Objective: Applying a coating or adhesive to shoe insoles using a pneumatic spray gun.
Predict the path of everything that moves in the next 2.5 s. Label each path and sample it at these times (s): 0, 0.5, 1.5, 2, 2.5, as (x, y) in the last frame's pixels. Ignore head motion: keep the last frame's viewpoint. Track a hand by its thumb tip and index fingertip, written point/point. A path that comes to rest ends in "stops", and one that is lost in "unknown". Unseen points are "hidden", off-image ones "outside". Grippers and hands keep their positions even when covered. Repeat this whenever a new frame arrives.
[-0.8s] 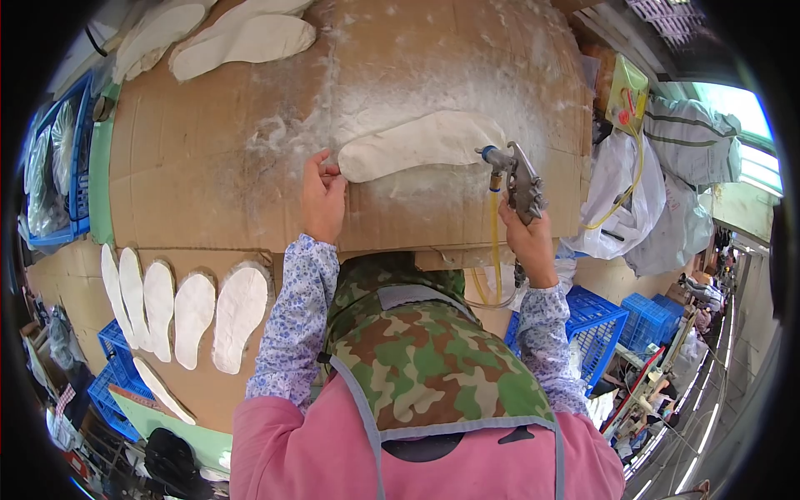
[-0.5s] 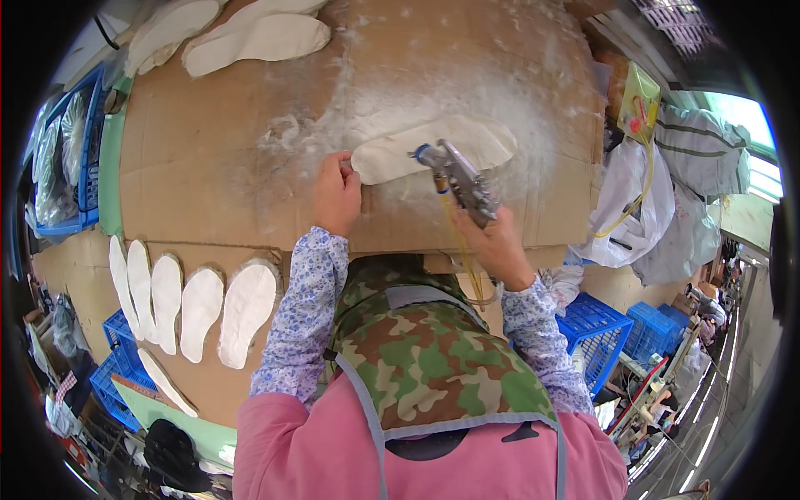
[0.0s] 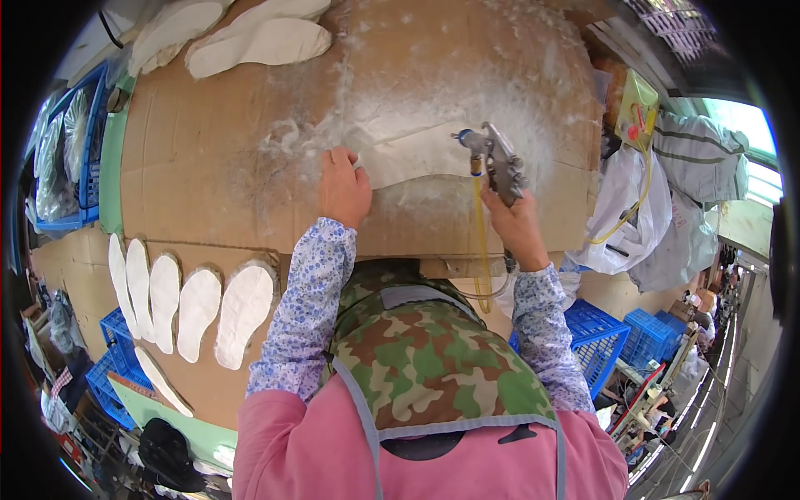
white shoe insole: (431, 150) (457, 156) (177, 393) (197, 377) (189, 403)
metal pneumatic spray gun: (496, 159) (592, 203) (454, 205) (437, 214) (501, 209)
left hand: (354, 169)/(351, 159) (379, 143)/(375, 140) (188, 430)/(175, 432) (212, 425)/(215, 422) (160, 357)/(155, 350)
right hand: (484, 194)/(485, 181) (582, 219)/(578, 207) (451, 236)/(444, 210) (434, 245)/(429, 219) (498, 239)/(492, 217)

